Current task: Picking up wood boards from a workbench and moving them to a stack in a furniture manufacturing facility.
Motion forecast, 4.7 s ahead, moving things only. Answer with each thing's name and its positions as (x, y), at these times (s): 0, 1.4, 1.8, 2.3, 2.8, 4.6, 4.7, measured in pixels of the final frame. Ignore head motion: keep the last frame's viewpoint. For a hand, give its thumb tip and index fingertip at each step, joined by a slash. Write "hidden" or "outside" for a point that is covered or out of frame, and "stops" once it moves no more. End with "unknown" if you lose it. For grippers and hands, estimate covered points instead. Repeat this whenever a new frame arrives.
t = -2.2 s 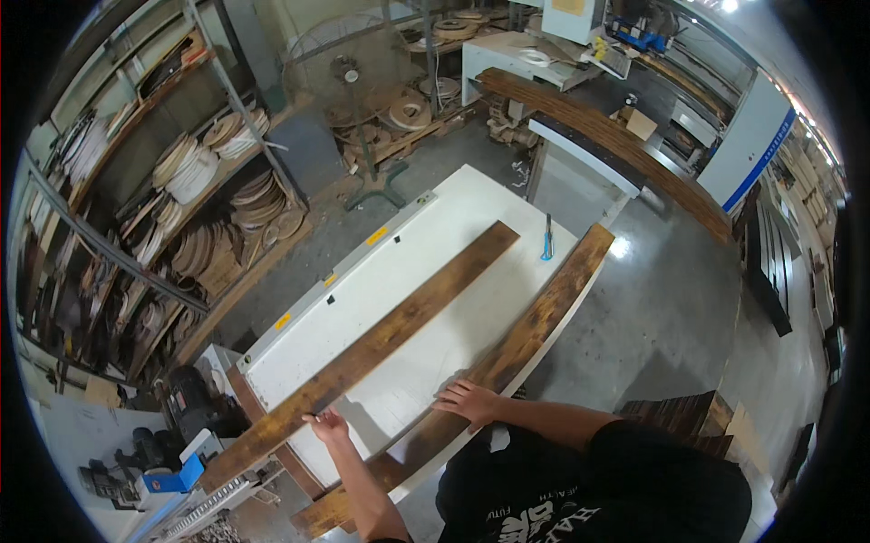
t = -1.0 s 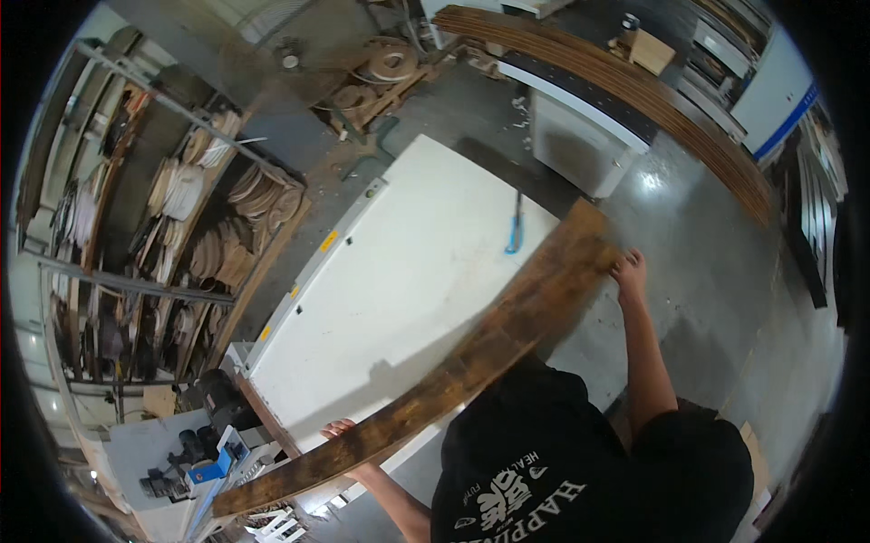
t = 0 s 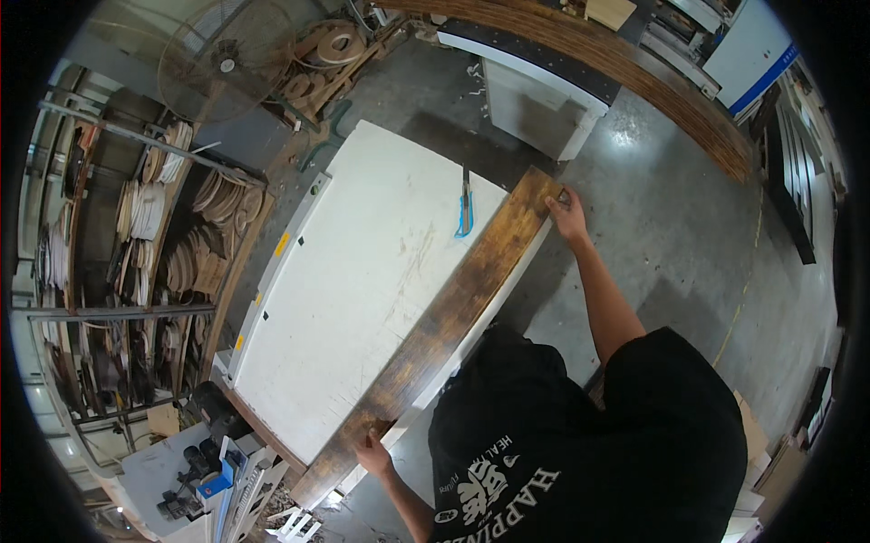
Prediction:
long brown wood-grain board: (438, 333) (378, 420) (365, 427) (362, 434) (370, 425) (388, 429) (399, 428)
left hand: (379, 432)/(364, 432) (397, 421)/(366, 403) (400, 412)/(367, 394) (389, 416)/(356, 404) (333, 443)/(341, 449) (357, 449)/(358, 453) (350, 439)/(350, 439)
right hand: (546, 197)/(560, 186) (507, 199)/(514, 178) (422, 376)/(387, 347) (425, 388)/(389, 362) (396, 362)/(406, 354) (409, 377)/(410, 364) (423, 353)/(431, 341)

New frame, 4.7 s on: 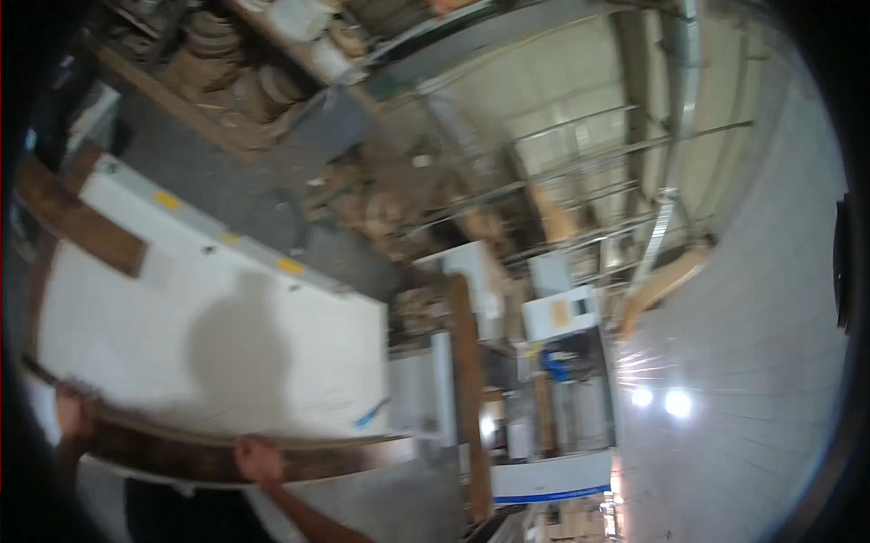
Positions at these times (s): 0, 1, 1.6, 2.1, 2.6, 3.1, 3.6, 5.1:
long brown wood-grain board: (190, 457) (189, 442) (219, 454) (257, 456) (314, 472) (314, 472) hidden hidden
long brown wood-grain board: (75, 217) (75, 217) (184, 264) (252, 302) (347, 417) (484, 484) (436, 480) (314, 469)
left hand: (109, 382)/(106, 380) (110, 374)/(102, 380) (77, 193)/(89, 202) (126, 228)/(147, 235) (118, 317)/(160, 311) (141, 367)/(153, 381) (142, 436)/(176, 407) (206, 467)/(204, 423)
right hand: (267, 437)/(277, 436) (264, 431)/(267, 435) (257, 433)/(260, 439) (252, 433)/(257, 436) (423, 455)/(445, 463) (448, 464)/(452, 460) (427, 460)/(429, 456) (409, 438)/(420, 441)

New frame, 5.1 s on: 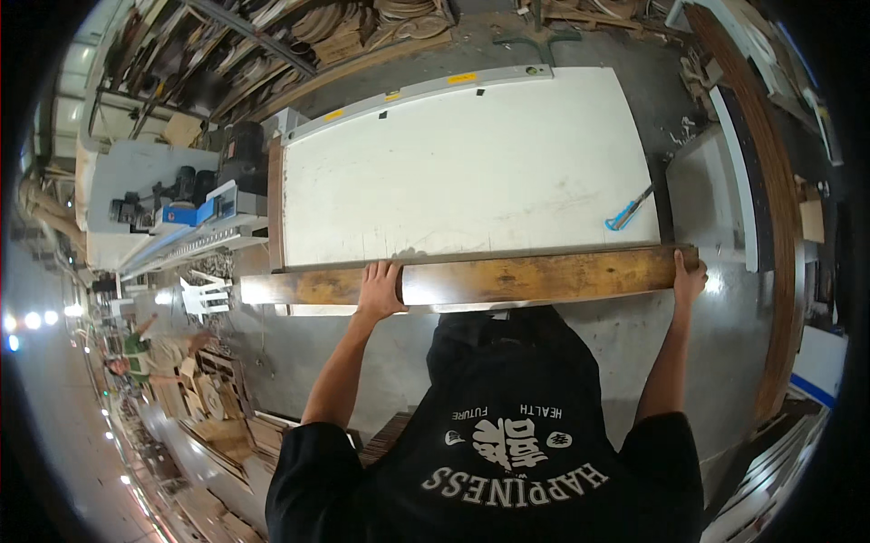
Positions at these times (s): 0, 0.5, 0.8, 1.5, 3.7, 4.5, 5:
long brown wood-grain board: (476, 282) (472, 282) (466, 258) (447, 246) (493, 275) stops
long brown wood-grain board: hidden hidden hidden (178, 252) (178, 252) (348, 148) (410, 212)
left hand: (407, 306)/(400, 264) (415, 301)/(403, 256) (438, 305)/(417, 250) (445, 297)/(424, 248) (338, 206)/(352, 208) (303, 170)/(310, 167) (320, 214)/(335, 198)
right hand: (677, 253)/(698, 260) (689, 246)/(704, 262) (696, 245)/(701, 245) (655, 246)/(671, 249) (486, 282)/(503, 252) (505, 357)/(519, 346) (619, 270)/(666, 276)

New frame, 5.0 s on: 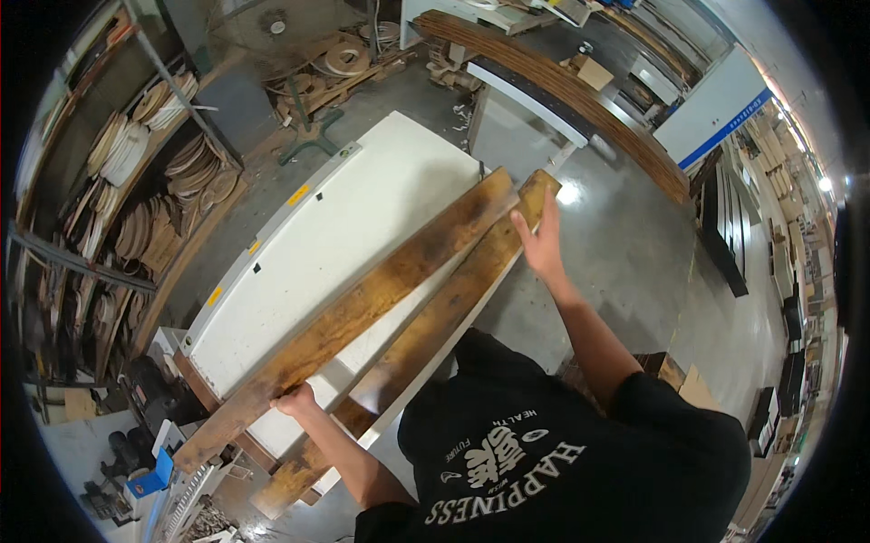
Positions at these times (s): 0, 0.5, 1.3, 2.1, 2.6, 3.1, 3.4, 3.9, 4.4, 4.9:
long brown wood-grain board: (353, 312) (490, 233) (416, 342) (414, 401) (421, 415) (427, 402) (432, 405) (468, 448) (457, 451) (407, 465)
left hand: (268, 394)/(268, 372) (287, 401)/(290, 375) (371, 395)/(370, 378) (394, 371)/(420, 373) (402, 363)/(407, 372) (402, 363)/(406, 372) (393, 351)/(381, 365) (407, 315)/(395, 331) stops
right hand: (515, 217)/(543, 192) (548, 191)/(553, 183) (573, 175)/(564, 174) (493, 176)/(486, 173) (468, 173)/(467, 170) (489, 157)/(494, 155) (503, 154)/(511, 152) (523, 159)/(536, 162) (529, 152)/(539, 154) (532, 164)/(540, 163)

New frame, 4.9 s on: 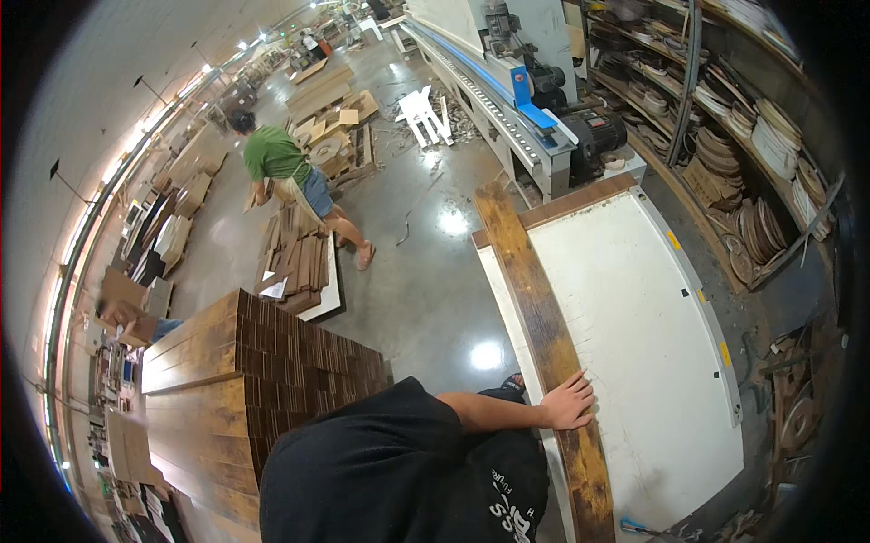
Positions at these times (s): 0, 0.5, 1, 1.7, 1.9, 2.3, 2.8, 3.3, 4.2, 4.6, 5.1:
long brown wood-grain board: (560, 373) (570, 379) (565, 398) (574, 406) (574, 405) (563, 407) (562, 421) (560, 426) (499, 351) (314, 109) (314, 109)
stack of long brown boards: (544, 373) (544, 373) (560, 409) (559, 398) (559, 401) (546, 411) (542, 429) (540, 434) (470, 366) (306, 115) (306, 115)
left hand: (593, 415)/(589, 399) (592, 415)/(588, 401) (567, 383)/(543, 362) (574, 391)/(571, 396) (578, 385)/(578, 389) (564, 369)/(568, 376) (555, 364)/(562, 366) (571, 417)/(569, 410) (525, 399)/(539, 403) (414, 384)/(420, 380) (221, 311)/(207, 309)
right hand: outside outside outside outside outside outside outside outside (575, 425)/(571, 423) (511, 409)/(534, 396) (591, 354)/(609, 356)

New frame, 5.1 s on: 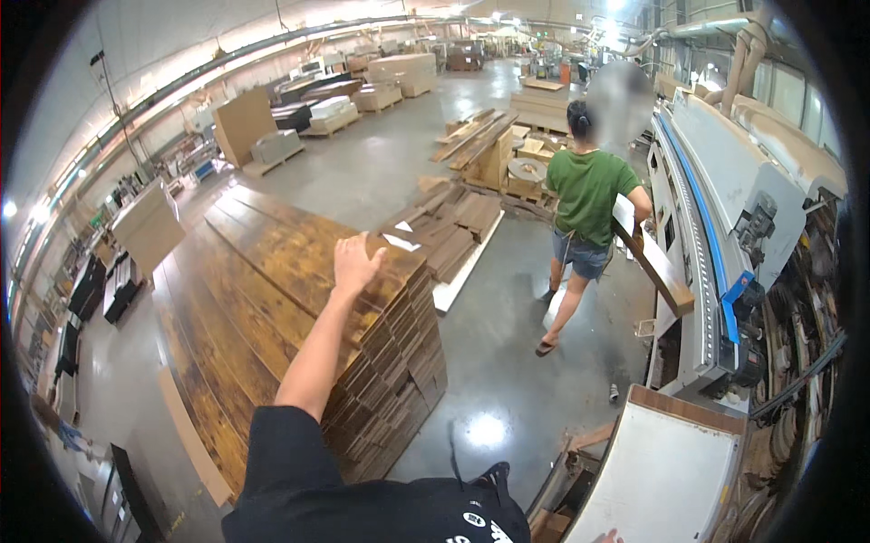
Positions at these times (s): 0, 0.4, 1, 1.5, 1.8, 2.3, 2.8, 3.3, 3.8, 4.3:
left hand: (387, 253)/(370, 235) (374, 254)/(352, 242) (364, 255)/(348, 245) (363, 255)/(351, 250) stops
right hand: (610, 533)/(615, 542) outside outside outside (624, 490)/(634, 505) (617, 506)/(629, 519) (609, 516)/(620, 531) (612, 520)/(623, 534) (619, 518)/(631, 532) (614, 542)/outside

